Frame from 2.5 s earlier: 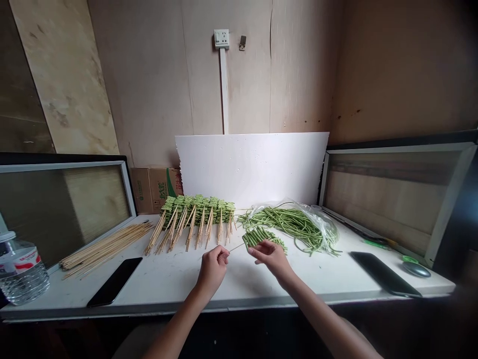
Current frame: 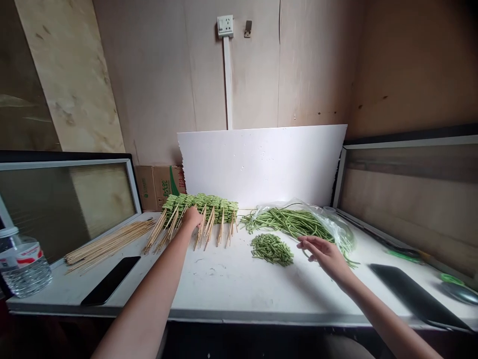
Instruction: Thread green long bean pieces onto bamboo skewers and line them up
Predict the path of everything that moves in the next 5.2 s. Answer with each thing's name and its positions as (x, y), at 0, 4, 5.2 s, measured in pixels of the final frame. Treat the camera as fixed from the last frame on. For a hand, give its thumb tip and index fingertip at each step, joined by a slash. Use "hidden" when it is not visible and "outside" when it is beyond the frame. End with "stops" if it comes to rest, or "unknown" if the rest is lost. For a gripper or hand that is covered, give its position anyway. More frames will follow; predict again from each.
left hand: (203, 218)/(201, 218) (222, 253)/(227, 257) (221, 248)/(225, 254)
right hand: (302, 241)/(297, 240) (291, 210)/(295, 214) (277, 146)/(279, 147)

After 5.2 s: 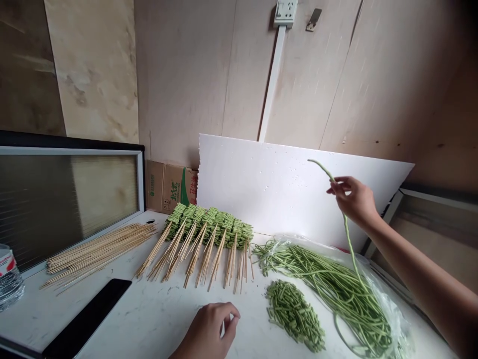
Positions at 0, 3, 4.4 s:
green long bean: (347, 227) (203, 321) outside
left hand: (235, 319)/(239, 325) outside outside
right hand: (331, 182)/(331, 182) outside outside

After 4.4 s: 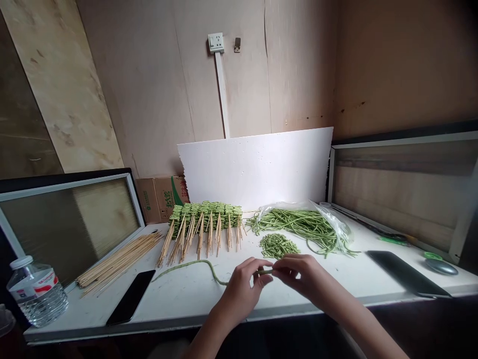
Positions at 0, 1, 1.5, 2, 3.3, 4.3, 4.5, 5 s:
short green bean piece: hidden hidden hidden hidden hidden (273, 265) (275, 267) (281, 272)
left hand: (270, 273)/(274, 266) (265, 276)/(271, 283) (261, 263)/(265, 262) (257, 260)/(261, 258) (263, 269)/(268, 269) (259, 268)/(266, 272) (259, 263)/(266, 260) (261, 266)/(265, 263)
right hand: (274, 270)/(273, 275) (273, 277)/(269, 282) (297, 249)/(298, 253) (280, 237)/(279, 239) (265, 274)/(266, 273) (271, 267)/(271, 268) (276, 266)/(271, 267) (276, 252)/(276, 260)

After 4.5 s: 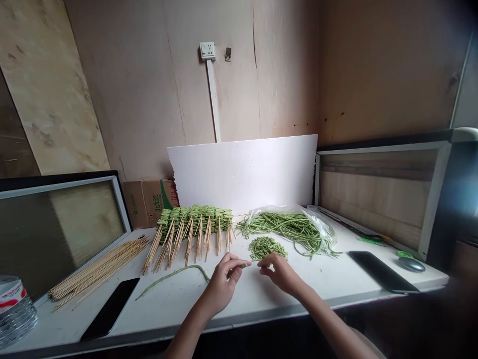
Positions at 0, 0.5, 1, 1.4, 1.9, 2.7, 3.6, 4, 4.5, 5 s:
green long bean: (193, 266) (192, 267) (193, 268) (194, 271) (193, 271) (188, 270) (188, 270) (188, 272) (193, 278) (191, 281)
left hand: (244, 265)/(251, 262) (246, 268)/(250, 264) (249, 271)/(249, 269) (248, 271)/(251, 276) (244, 275)/(250, 283) (243, 269)/(251, 272) (245, 273)/(249, 268) (248, 278)/(248, 264) (244, 276)/(250, 274) (245, 283)/(252, 294)
right hand: (262, 268)/(258, 269) (262, 254)/(262, 261) (250, 270)/(250, 269) (248, 270)/(249, 273) (250, 274)/(250, 280) (266, 265)/(267, 267) (263, 265)/(263, 268) (249, 274)/(248, 275) (247, 276)/(249, 276) (248, 281)/(248, 285)

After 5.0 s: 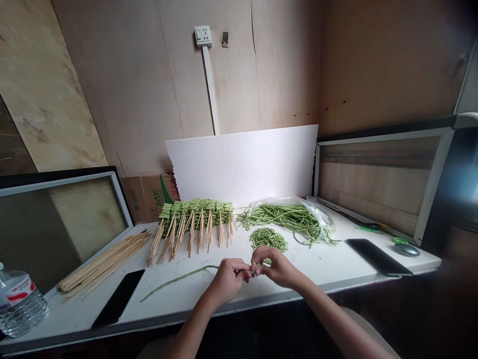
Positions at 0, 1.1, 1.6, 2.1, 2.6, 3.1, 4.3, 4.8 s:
green long bean: (196, 271) (191, 270) (190, 273) (191, 279) (195, 280) (191, 283) (195, 286) (211, 327)
left hand: (248, 272)/(255, 281) (249, 262)/(253, 263) (250, 263)/(249, 257) (244, 262)/(249, 263) (242, 268)/(252, 275) (243, 259)/(248, 264) (242, 260)/(245, 261) (244, 261)/(250, 262)
right hand: (251, 270)/(252, 273) (266, 261)/(267, 262) (247, 263)/(248, 264) (248, 264)/(249, 263) (254, 268)/(248, 273) (266, 253)/(264, 255) (251, 258)/(251, 256) (247, 262)/(247, 264)

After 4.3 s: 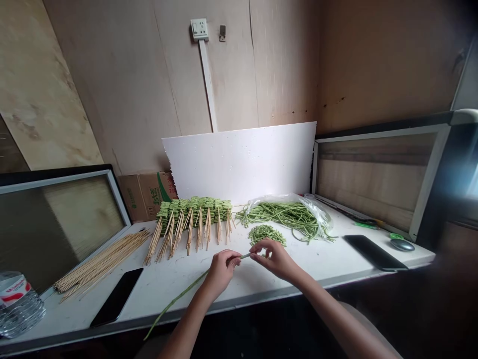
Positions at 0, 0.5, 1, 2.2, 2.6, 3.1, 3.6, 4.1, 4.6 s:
green long bean: (194, 283) (210, 324) (205, 319) (208, 314) (224, 300) (220, 304) (217, 305) (218, 303) (222, 300)
right hand: (249, 255)/(250, 253) (245, 259)/(246, 261) (249, 260)/(247, 265) (255, 244)/(255, 250) (251, 249)/(250, 251) (247, 258)/(247, 259) (251, 253)/(251, 257) (264, 250)/(266, 253) (258, 244)/(259, 251)

